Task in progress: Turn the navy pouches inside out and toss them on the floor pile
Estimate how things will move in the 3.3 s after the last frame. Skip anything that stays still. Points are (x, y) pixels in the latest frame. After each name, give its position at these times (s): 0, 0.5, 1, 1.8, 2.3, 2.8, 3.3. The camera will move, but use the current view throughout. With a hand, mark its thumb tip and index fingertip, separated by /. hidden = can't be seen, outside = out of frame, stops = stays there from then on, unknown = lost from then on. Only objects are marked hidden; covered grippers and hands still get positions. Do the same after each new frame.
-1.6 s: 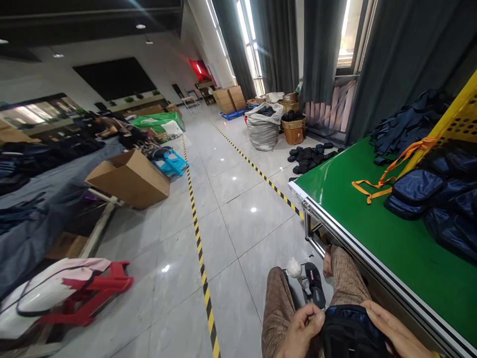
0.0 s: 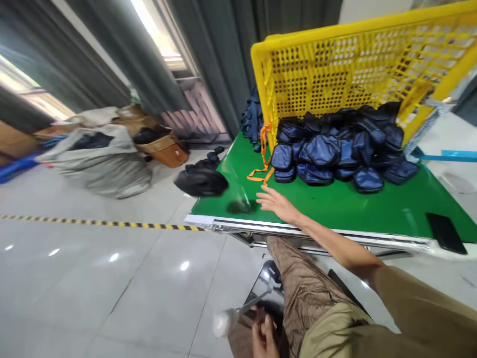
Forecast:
navy zip pouch: (367, 179) (363, 177) (322, 212) (277, 279) (281, 281) (254, 324) outside
left hand: (268, 314)/(265, 309) (281, 304)/(278, 302) (301, 290)/(302, 291) (288, 285)/(299, 293) (300, 299)/(301, 288) (242, 333)/(253, 328) (180, 353)/(207, 354)
right hand: (261, 206)/(258, 190) (365, 189)/(363, 179) (330, 217)/(329, 219) (297, 248)/(300, 253) (290, 257)/(295, 259) (270, 342)/(268, 340) (226, 284)/(231, 291)

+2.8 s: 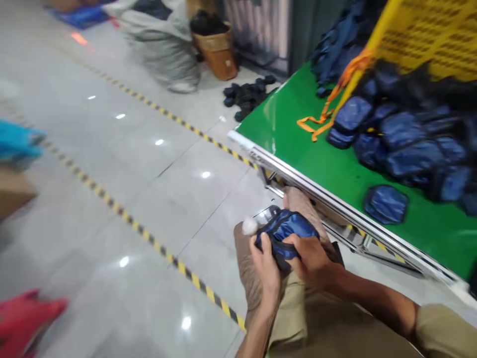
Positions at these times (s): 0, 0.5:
navy zip pouch: (287, 236) (227, 225)
left hand: (261, 236)/(264, 238) (217, 222)/(230, 233)
right hand: (281, 253)/(278, 251) (257, 199)/(257, 206)

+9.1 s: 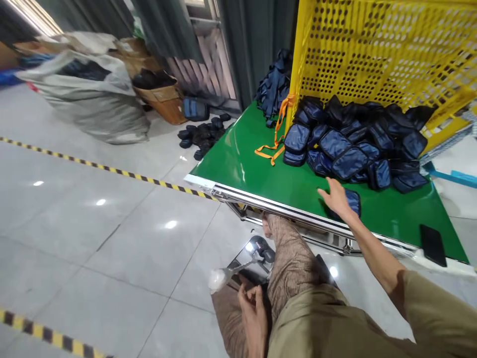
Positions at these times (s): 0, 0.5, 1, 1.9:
navy zip pouch: (347, 203) (334, 202) (269, 268) (265, 264)
left hand: (256, 286)/(246, 282) (278, 273)/(274, 268) unknown
right hand: (317, 191)/(323, 179) (330, 210)/(325, 206) (302, 271)/(289, 264) (277, 260)/(287, 267)

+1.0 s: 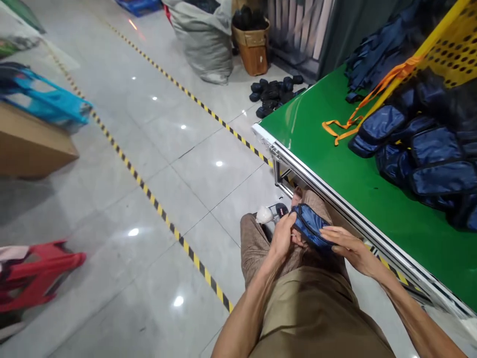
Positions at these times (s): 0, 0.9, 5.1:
navy zip pouch: (312, 227) (307, 222) (264, 215)
right hand: (332, 247)/(320, 236) (310, 227)/(316, 237) unknown

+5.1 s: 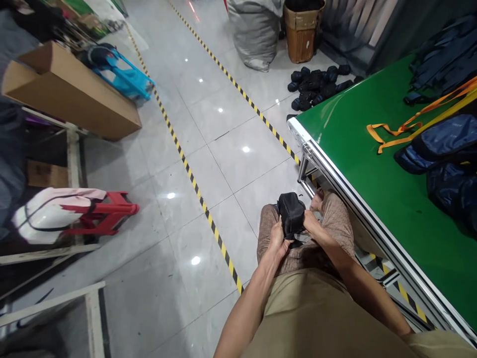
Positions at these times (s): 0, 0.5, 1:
navy zip pouch: (291, 214) (290, 218) (296, 253)
left hand: (290, 214)/(289, 223) (292, 212)/(290, 219) (275, 230)/(274, 217)

